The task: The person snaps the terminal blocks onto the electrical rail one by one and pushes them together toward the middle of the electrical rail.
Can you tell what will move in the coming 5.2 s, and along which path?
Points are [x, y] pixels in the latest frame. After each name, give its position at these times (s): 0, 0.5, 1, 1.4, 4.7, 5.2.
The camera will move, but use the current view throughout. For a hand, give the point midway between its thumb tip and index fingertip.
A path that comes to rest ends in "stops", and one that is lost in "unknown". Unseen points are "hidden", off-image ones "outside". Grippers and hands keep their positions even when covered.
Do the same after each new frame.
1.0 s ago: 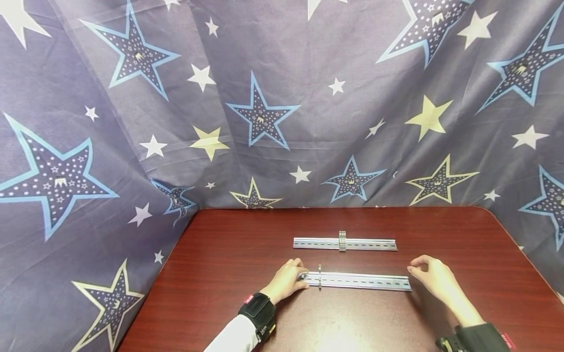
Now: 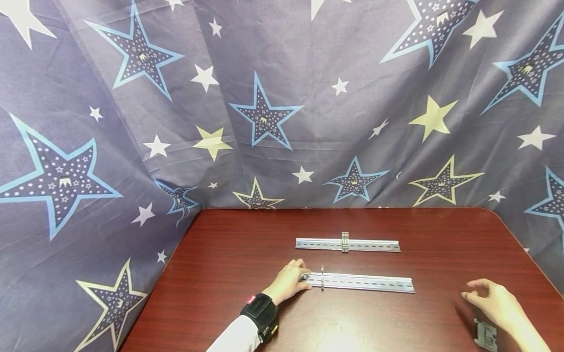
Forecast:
gray terminal block: [486, 335] [486, 335] [486, 335] [481, 330] hidden [425, 290]
right hand: [452, 287] [458, 303] [456, 316] [459, 323] unknown

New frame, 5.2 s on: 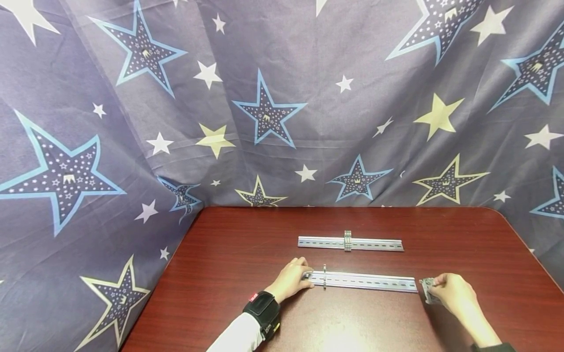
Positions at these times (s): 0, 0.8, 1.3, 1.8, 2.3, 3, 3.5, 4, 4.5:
gray terminal block: [429, 290] [392, 276] [375, 274] [359, 274] [349, 276] [341, 279] [339, 279] [337, 278] hidden
right hand: [420, 286] [384, 271] [367, 270] [350, 270] [342, 272] [333, 274] [331, 275] [330, 272] [327, 269]

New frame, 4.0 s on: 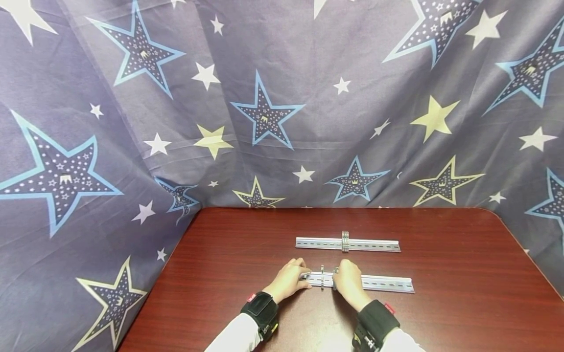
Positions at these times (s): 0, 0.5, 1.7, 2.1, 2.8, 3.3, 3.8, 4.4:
right hand: [328, 273] [325, 270] [326, 264] [325, 266] [326, 267] [352, 262] [379, 269] [413, 280]

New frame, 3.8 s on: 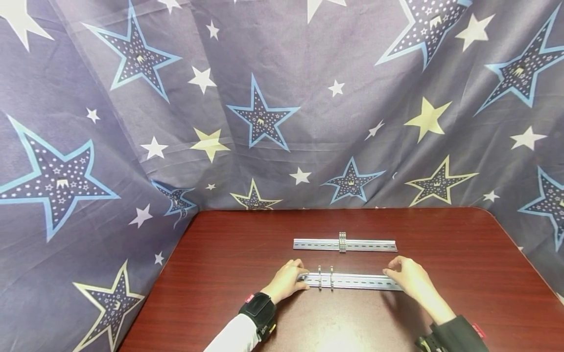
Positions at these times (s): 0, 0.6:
right hand: [376, 268] [409, 279]

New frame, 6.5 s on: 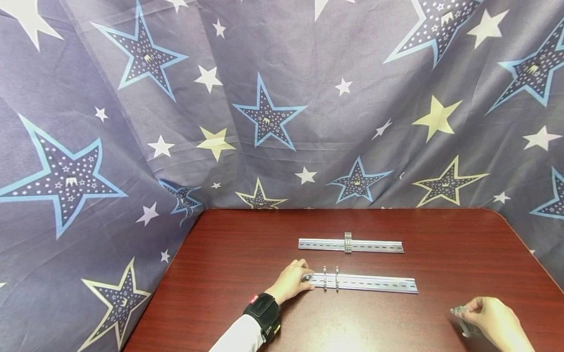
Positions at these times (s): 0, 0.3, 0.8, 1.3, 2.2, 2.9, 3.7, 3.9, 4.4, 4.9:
gray terminal block: hidden [447, 306] [426, 289] [406, 279] [377, 276] [362, 278] [356, 282] stops

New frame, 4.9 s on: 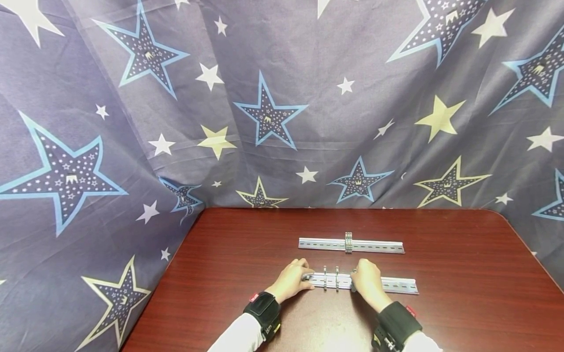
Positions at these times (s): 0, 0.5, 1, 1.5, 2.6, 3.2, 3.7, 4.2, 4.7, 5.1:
right hand: [346, 272] [343, 270] [345, 267] [343, 270] [355, 265] [372, 266] [382, 274] [383, 284] stops

